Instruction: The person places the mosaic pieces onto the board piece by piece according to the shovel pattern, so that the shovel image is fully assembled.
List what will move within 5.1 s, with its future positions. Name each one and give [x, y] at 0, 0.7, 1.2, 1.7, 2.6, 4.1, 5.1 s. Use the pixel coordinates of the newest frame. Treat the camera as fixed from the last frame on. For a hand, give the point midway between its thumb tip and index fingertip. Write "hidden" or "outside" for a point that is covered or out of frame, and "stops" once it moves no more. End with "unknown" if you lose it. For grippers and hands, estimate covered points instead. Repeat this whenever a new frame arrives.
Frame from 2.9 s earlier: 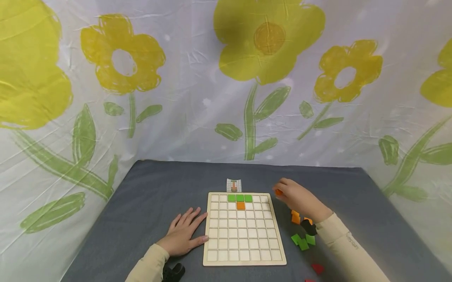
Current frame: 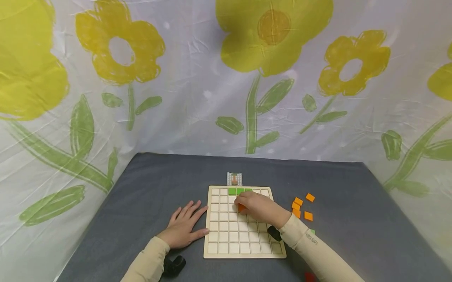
orange square tile: [310, 197] [310, 197] [310, 197] [310, 197] hidden [311, 195] [290, 189]
right hand: [233, 209] [235, 206] [240, 207] [244, 206] [288, 201] [302, 196] [281, 193]

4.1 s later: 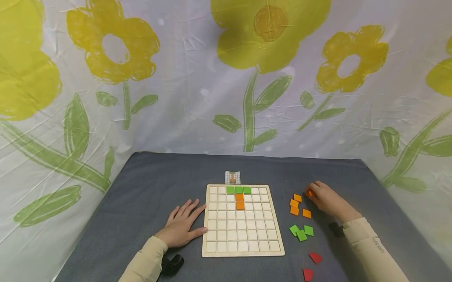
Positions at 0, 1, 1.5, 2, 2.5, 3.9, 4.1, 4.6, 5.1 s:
orange square tile: [309, 193] [288, 187] [270, 194] [257, 202] [243, 213] stops
right hand: [300, 194] [279, 191] [263, 198] [252, 205] [237, 216] [246, 214] [260, 213] [288, 212] [296, 211]

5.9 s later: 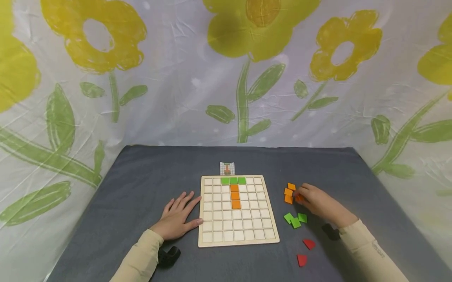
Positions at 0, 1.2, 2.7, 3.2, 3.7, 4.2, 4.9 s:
orange square tile: [299, 198] [276, 193] [227, 213] stops
right hand: [288, 199] [266, 195] [220, 213] [219, 215] [219, 215] [232, 207] [274, 190]

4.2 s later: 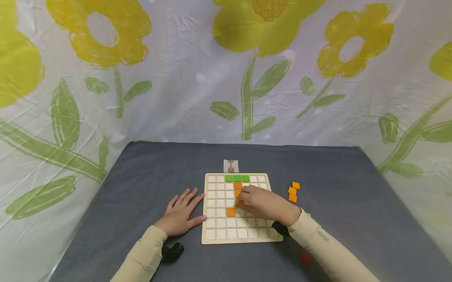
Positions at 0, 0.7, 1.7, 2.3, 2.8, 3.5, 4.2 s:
orange square tile: [296, 186] [296, 186] [295, 186] [290, 184] [272, 192] [244, 209] [240, 212]
right hand: [235, 205] [278, 189] [288, 186] [282, 187] [265, 194] [239, 211] [233, 212]

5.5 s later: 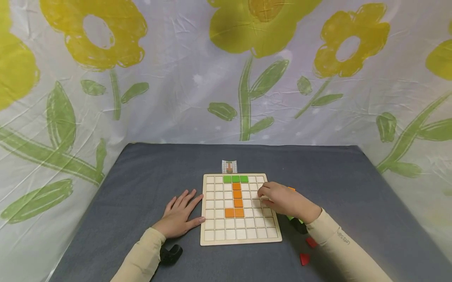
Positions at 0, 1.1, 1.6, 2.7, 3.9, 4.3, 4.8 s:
orange square tile: hidden [291, 198] [291, 197] [289, 197] [266, 200] [255, 205] [249, 212]
right hand: [255, 200] [284, 195] [284, 198] [282, 198] [259, 202] [249, 208] [244, 214]

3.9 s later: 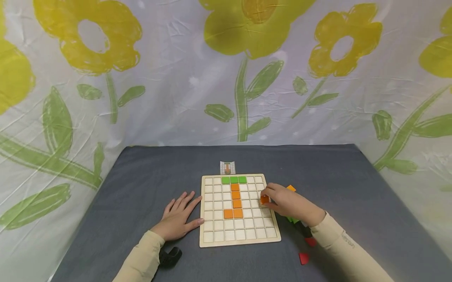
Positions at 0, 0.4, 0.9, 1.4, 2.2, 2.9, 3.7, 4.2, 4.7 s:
orange square tile: [264, 200] [254, 205] [247, 212] stops
orange square tile: [291, 188] [291, 188] [291, 188] [291, 188] [290, 189] [290, 189] [291, 188] [281, 191] [260, 204]
right hand: [257, 202] [247, 208] [243, 214] [241, 214] [271, 193] [284, 190] [283, 189] [274, 193] [256, 207]

